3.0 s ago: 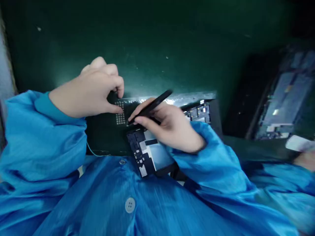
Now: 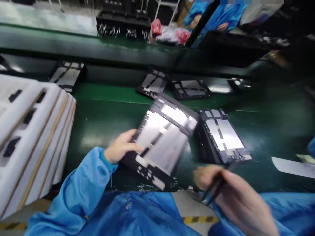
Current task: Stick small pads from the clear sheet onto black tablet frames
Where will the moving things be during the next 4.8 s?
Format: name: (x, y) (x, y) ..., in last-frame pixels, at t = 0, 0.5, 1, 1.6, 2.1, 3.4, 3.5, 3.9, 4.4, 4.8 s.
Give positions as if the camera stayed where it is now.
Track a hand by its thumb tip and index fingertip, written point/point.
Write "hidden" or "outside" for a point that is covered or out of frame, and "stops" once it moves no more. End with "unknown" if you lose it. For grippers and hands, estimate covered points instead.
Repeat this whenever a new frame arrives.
black tweezers: (216, 186) (138, 136) (134, 136) (134, 133) (171, 162) (168, 145) (177, 159) (175, 161) (135, 138) (147, 132)
black tablet frame: (161, 140) (167, 173) stops
left hand: (144, 146)/(142, 136) (122, 138)/(122, 137) (123, 143)/(122, 140) (123, 143)/(122, 139) (129, 140)/(121, 139) (126, 143)/(121, 140) (127, 141)/(120, 139) (128, 141)/(120, 139) (123, 144)/(122, 139) (125, 142)/(121, 138)
right hand: (217, 165)/(200, 185) (132, 143)/(130, 141) (127, 142)/(125, 142) (129, 140)/(129, 140) (159, 163)/(159, 159) (157, 145)/(156, 144) (167, 158)/(168, 156) (163, 162)/(162, 158) (127, 144)/(126, 143) (140, 139)/(140, 139)

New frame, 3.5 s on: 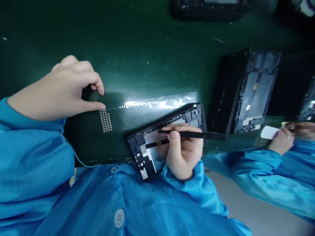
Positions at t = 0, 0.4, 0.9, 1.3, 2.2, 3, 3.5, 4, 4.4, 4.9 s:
black tweezers: (192, 134) (187, 137) (124, 97) (151, 86) (228, 124) (130, 94) (219, 123) (225, 114) (126, 102) (244, 134)
left hand: (109, 102)/(98, 98) (110, 102)/(98, 97) (103, 106)/(101, 98) (105, 104)/(99, 96) unknown
right hand: (173, 131)/(176, 128) (164, 135)/(167, 132) (110, 109)/(107, 105) (135, 100)/(134, 100) (181, 119)/(184, 112) (116, 108)/(117, 106) (197, 117)/(199, 117) (177, 115)/(177, 108) (112, 115)/(110, 112) (225, 130)/(221, 127)

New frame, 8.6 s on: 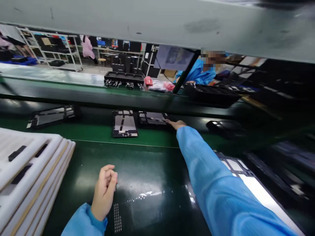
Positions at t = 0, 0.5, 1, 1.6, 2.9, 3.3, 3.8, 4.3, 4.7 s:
black tweezers: hidden hidden outside (134, 201) outside (137, 203) (175, 235) outside (171, 234)
black tablet frame: hidden (162, 148) outside outside stops
left hand: (115, 172)/(113, 167) (153, 165)/(153, 168) outside (120, 199)/(121, 194) (125, 199)/(121, 192) (118, 202)/(120, 191) (125, 202)/(120, 191) (127, 199)/(120, 192) (122, 202)/(119, 191)

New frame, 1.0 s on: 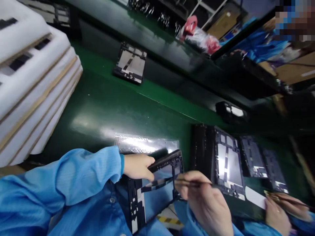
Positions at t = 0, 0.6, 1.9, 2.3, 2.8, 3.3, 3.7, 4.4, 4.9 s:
black tweezers: (197, 184) (135, 136) (156, 161) (137, 138) (165, 161) (157, 168) (162, 160) (162, 162) (160, 167)
black tablet frame: (155, 189) (150, 175) stops
left hand: (158, 180)/(152, 174) (120, 134)/(121, 130) (128, 132)/(122, 129) (118, 135)/(121, 129) (127, 135)/(121, 129) (129, 133)/(121, 129) (122, 135)/(120, 129) (128, 136)/(120, 128) (129, 136)/(120, 128)
right hand: (203, 181)/(185, 181) (126, 141)/(124, 138) (141, 158)/(142, 153) (127, 141)/(126, 139) (152, 155)/(153, 154) (145, 161)/(147, 157) (149, 158)/(150, 152) (149, 162)/(150, 156) (147, 164)/(149, 160)

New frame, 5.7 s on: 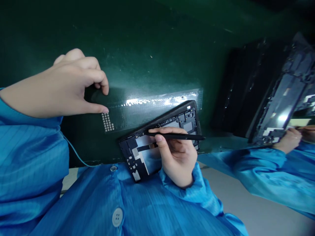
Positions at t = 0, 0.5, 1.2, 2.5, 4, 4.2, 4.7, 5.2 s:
black tweezers: (175, 136) (169, 152) (168, 140) (167, 131) (174, 138) (155, 122) (131, 112) (198, 112)
left hand: (116, 109)/(100, 96) (114, 110)/(101, 96) (107, 110)/(101, 96) (104, 108)/(101, 96) (113, 102)/(101, 96) (106, 107)/(103, 96) (106, 108)/(105, 97) (110, 103)/(102, 95)
right hand: (157, 135)/(159, 131) (152, 143)/(152, 141) (149, 142)/(149, 137) (145, 133)/(147, 131) (152, 139)/(154, 132) (133, 129)/(132, 125) (115, 121)/(113, 118) (171, 111)/(170, 112)

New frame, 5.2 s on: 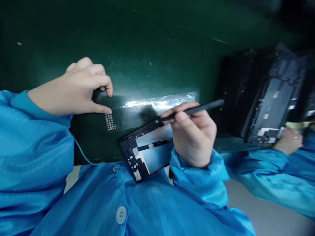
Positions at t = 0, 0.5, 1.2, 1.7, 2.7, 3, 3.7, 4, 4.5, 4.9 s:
black tweezers: (192, 111) (198, 126) (132, 114) (144, 108) (165, 113) (131, 115) (228, 154) (221, 160) (218, 169) (216, 198)
black tablet frame: (158, 143) (158, 143) (158, 143) (158, 143) (158, 143) (158, 143) (165, 142) (168, 142) (165, 141) (191, 155)
left hand: (114, 104)/(107, 98) (114, 104)/(102, 95) (108, 114)/(106, 98) (107, 113)/(107, 97) (110, 115)/(105, 95) (107, 113)/(108, 97) (150, 150)/(146, 127) (151, 148)/(150, 119) (148, 147)/(147, 118) (174, 158)/(164, 130)
right hand: (168, 111)/(168, 111) (180, 122)/(182, 120) (120, 122)/(116, 120) (132, 119)/(131, 116) (144, 121)/(142, 118) (117, 126)/(115, 123) (213, 150)/(210, 149) (205, 156)/(206, 155) (205, 161)/(209, 161) (194, 175)/(205, 160)

